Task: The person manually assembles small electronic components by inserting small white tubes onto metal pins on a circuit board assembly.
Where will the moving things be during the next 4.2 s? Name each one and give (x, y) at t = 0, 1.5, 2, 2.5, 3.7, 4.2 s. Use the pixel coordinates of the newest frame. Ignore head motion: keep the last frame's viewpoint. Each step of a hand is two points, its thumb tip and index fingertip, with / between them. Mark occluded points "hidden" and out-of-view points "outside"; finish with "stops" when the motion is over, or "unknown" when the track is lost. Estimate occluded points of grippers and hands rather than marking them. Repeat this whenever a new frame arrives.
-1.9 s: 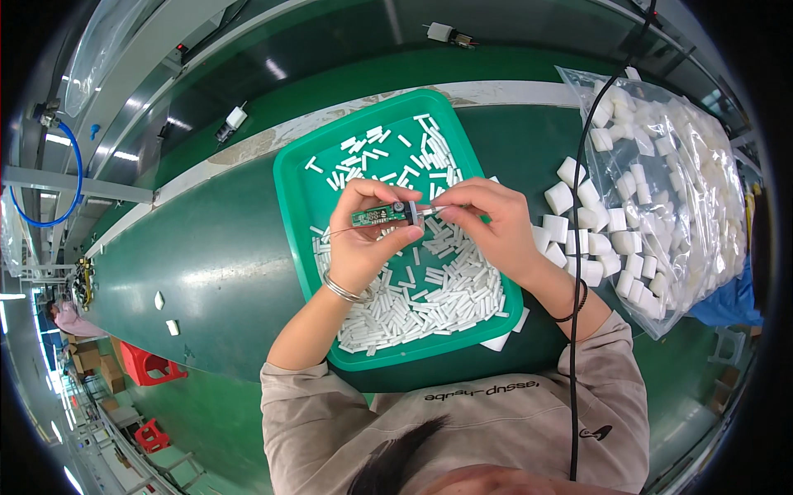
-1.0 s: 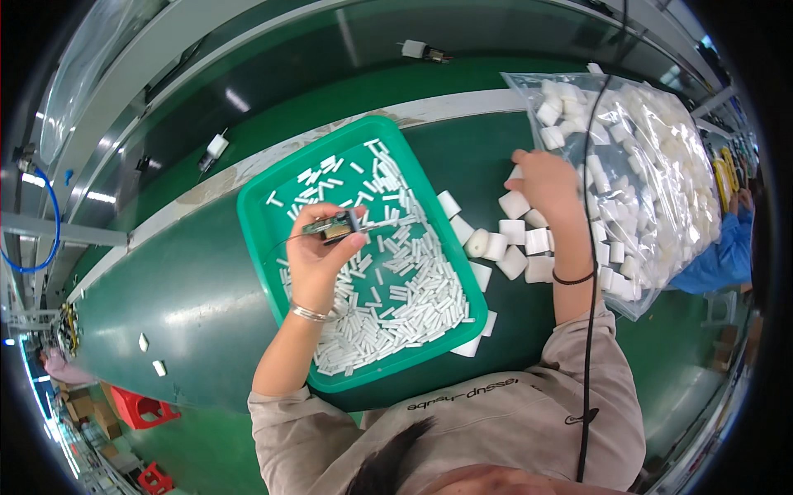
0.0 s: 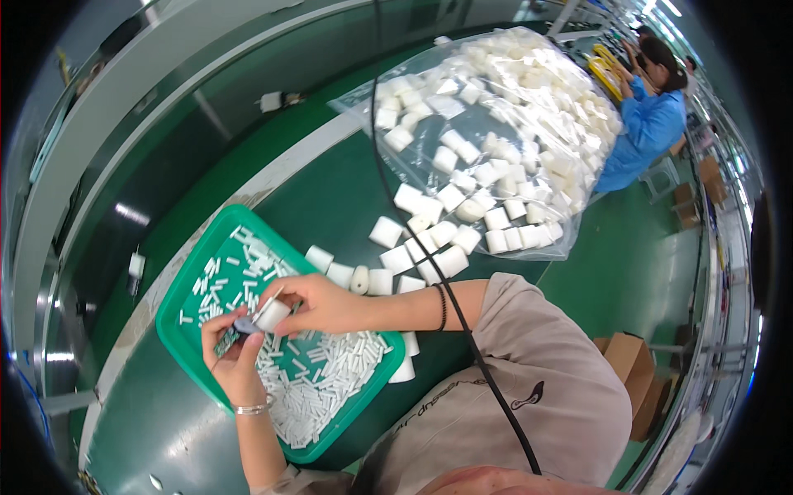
green circuit board assembly with metal pins: (234, 334) (274, 329) (119, 324) (95, 334) (104, 344) (104, 344)
white foam block: (271, 314) (291, 306) (110, 307) (94, 327) (103, 331) (103, 331)
green circuit board assembly with metal pins: hidden (83, 294) (83, 294) (83, 294) (83, 294) (93, 272)
left hand: (261, 331)/(233, 314) (292, 327)/(268, 306) (114, 299)/(117, 304) (95, 329)/(98, 348) (115, 249)/(96, 247) (118, 232)/(115, 239)
right hand: (283, 330)/(265, 306) (297, 311)/(302, 288) (293, 308)/(282, 288) (296, 313)/(289, 305) (316, 347)/(289, 334) (315, 339)/(307, 335)

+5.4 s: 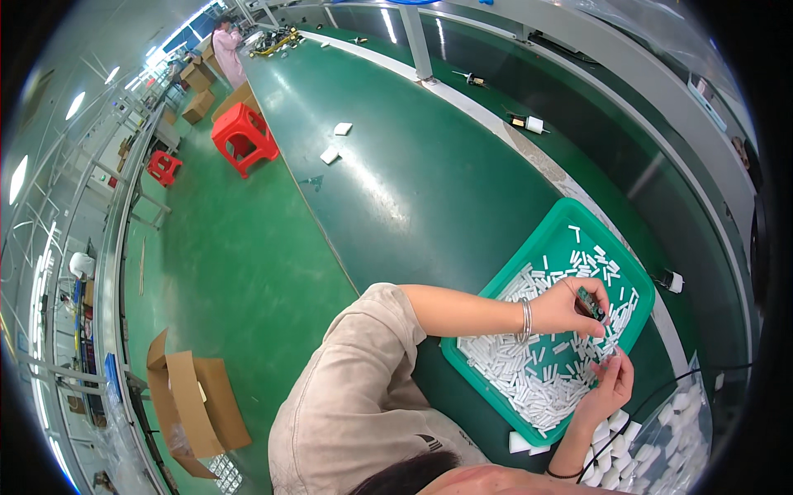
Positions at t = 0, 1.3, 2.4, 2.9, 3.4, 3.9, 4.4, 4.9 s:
green circuit board assembly with metal pins: (590, 304) (613, 333) (619, 331) (627, 323) (621, 334) (614, 342) (620, 339) (499, 101)
white foam block: hidden hidden (660, 385) (636, 353) (641, 359) (640, 365) (628, 357) (510, 97)
small white tube: (613, 351) (582, 351) (595, 338) (598, 327) hidden hidden hidden hidden
left hand: (599, 334)/(602, 313) (574, 355)/(584, 329) (577, 334)/(591, 313) (585, 326)/(594, 302) (576, 342)/(591, 321) (572, 352)/(588, 334) (580, 347)/(594, 332) (503, 83)/(498, 88)
right hand: (618, 355)/(616, 345) (583, 363)/(597, 357) (634, 390)/(648, 380) (598, 356)/(615, 343) (592, 361)/(617, 346) (582, 364)/(607, 365) (585, 361)/(603, 357) (549, 355)/(570, 337)

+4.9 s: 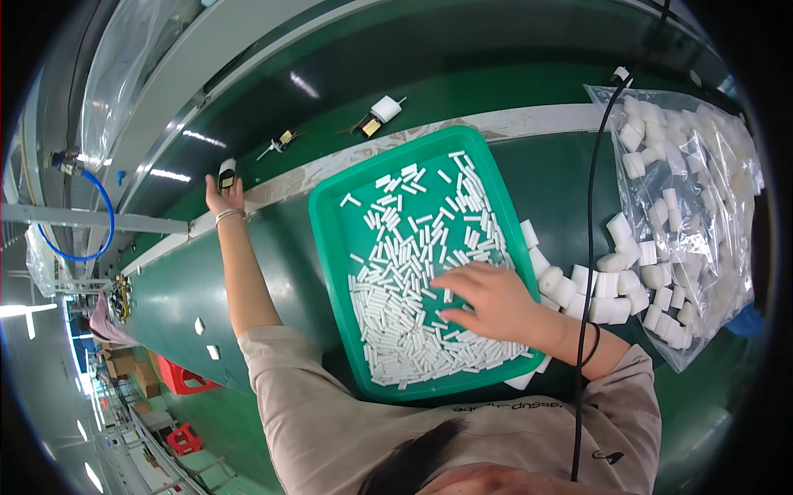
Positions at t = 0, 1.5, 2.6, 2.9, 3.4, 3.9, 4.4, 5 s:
green circuit board assembly with metal pins: (227, 181) (271, 187) stops
white foam block: (228, 166) (274, 170) stops
green circuit board assembly with metal pins: (284, 140) (379, 235) (428, 259) (420, 259) (408, 255) (403, 248) (430, 269) (432, 268)
white foam block: hidden hidden hidden hidden (605, 215) (479, 272) (477, 286) (470, 279)
small white tube: hidden (468, 260) (465, 277) (468, 273) (464, 260) (449, 249) hidden hidden
left hand: (211, 170)/(218, 171) (395, 252)/(393, 215) (457, 284)/(446, 258) (454, 281)/(442, 253) (445, 277)/(434, 248) (429, 269)/(414, 235) (455, 291)/(442, 262) (464, 284)/(450, 256)
right hand: (446, 311)/(442, 280) (477, 264)/(472, 251) (478, 283)/(484, 272) (521, 257)/(536, 243) (590, 208)/(598, 186) (481, 267)/(479, 243) (478, 286)/(491, 239) (485, 273)/(499, 258)

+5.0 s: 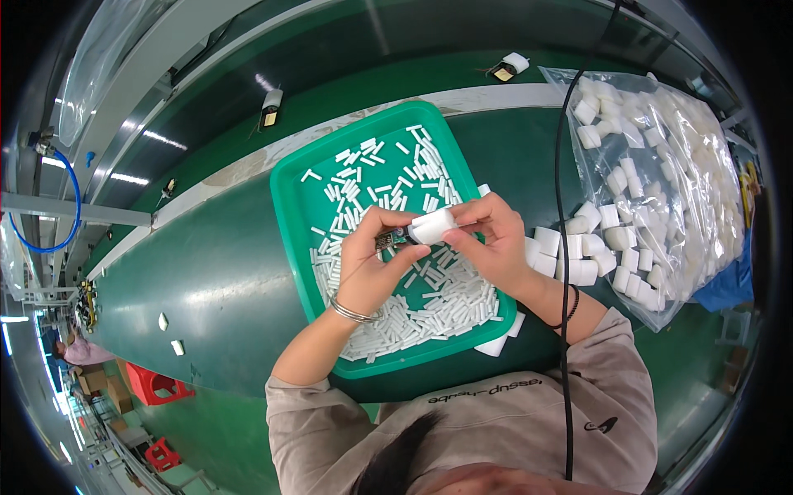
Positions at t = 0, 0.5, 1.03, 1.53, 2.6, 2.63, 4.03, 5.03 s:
green circuit board assembly with metal pins: (394, 238) (281, 174) (164, 162) hidden hidden hidden hidden (230, 137)
white foam block: (432, 226) (310, 155) (178, 160) hidden (191, 160) stops
green circuit board assembly with metal pins: (169, 188) (169, 188) (169, 188) (179, 138) (351, 192) (350, 192) (350, 212) (388, 235)
small white tube: hidden hidden hidden hidden hidden hidden (416, 228) (426, 246)
left hand: (427, 246)/(411, 218) (297, 163)/(297, 153) (158, 166)/(162, 167) (191, 172)/(175, 165) (361, 196)/(364, 189) (363, 197)/(364, 189) (368, 218)/(362, 194) (415, 248)/(404, 229)
right hand: (447, 232)/(460, 218) (444, 232)/(443, 213) (451, 230)/(446, 222) (426, 276)/(415, 250) (427, 246)/(426, 233) (425, 249)/(425, 235) (434, 234)/(428, 221) (442, 251)/(442, 237)

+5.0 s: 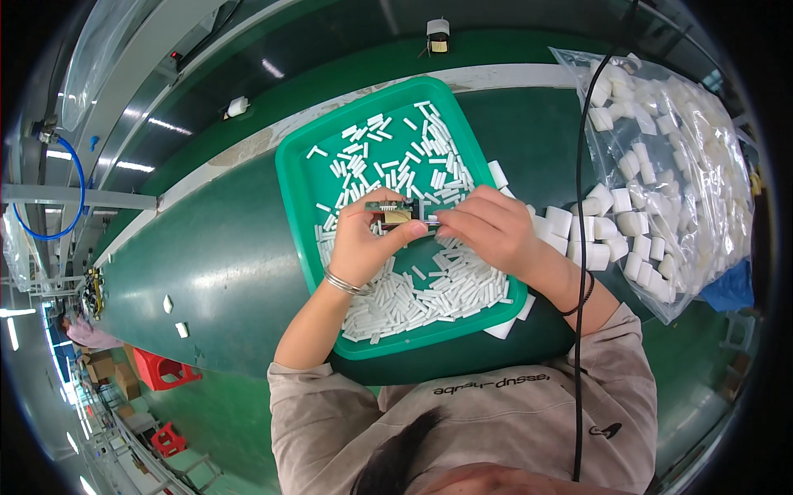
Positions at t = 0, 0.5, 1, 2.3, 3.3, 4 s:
green circuit board assembly with metal pins: (394, 212) (374, 189) (365, 199) (393, 215) (320, 174) (193, 164)
white foam block: hidden (499, 173) (509, 152) (444, 209) (367, 160) (198, 155)
small white tube: (432, 222) (421, 184) hidden hidden hidden hidden
left hand: (421, 224)/(410, 205) (401, 195)/(387, 173) (394, 196)/(373, 176) (427, 230)/(412, 199) (357, 181)/(345, 154) (183, 159)/(181, 167)
right hand: (449, 227)/(449, 212) (500, 178)/(496, 157) (514, 160)/(519, 140) (438, 237)/(466, 198) (454, 202)/(469, 156) (443, 209)/(438, 192)

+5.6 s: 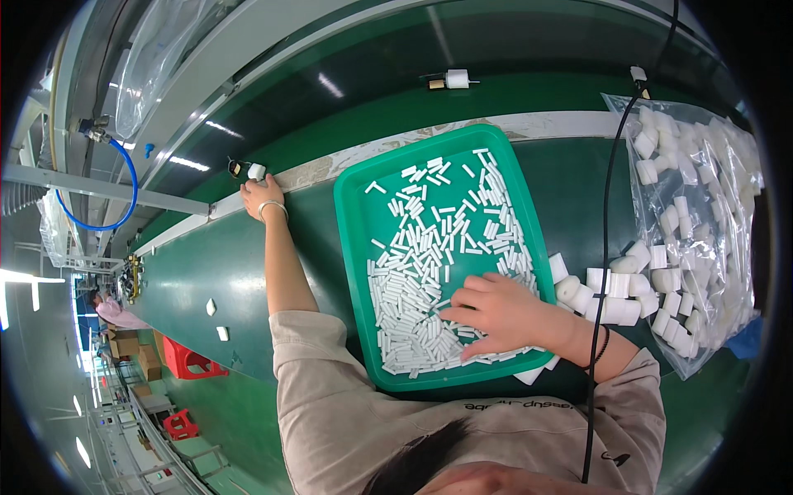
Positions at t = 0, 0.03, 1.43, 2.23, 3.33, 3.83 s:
green circuit board assembly with metal pins: (235, 168) (235, 168) (244, 157) (440, 254) (441, 282) (450, 281)
small white tube: hidden hidden (477, 275) (505, 246) (477, 275) (477, 284)
left hand: (269, 171)/(253, 178) (269, 170)/(253, 178) (247, 152)/(239, 147) (442, 246)/(452, 232) (463, 284)/(459, 252) (466, 290)/(462, 264)
right hand: (469, 342)/(462, 317) (469, 343)/(462, 317) (478, 281)/(473, 269) (507, 247)/(501, 235) (493, 270)/(495, 263) (501, 287)/(501, 278)

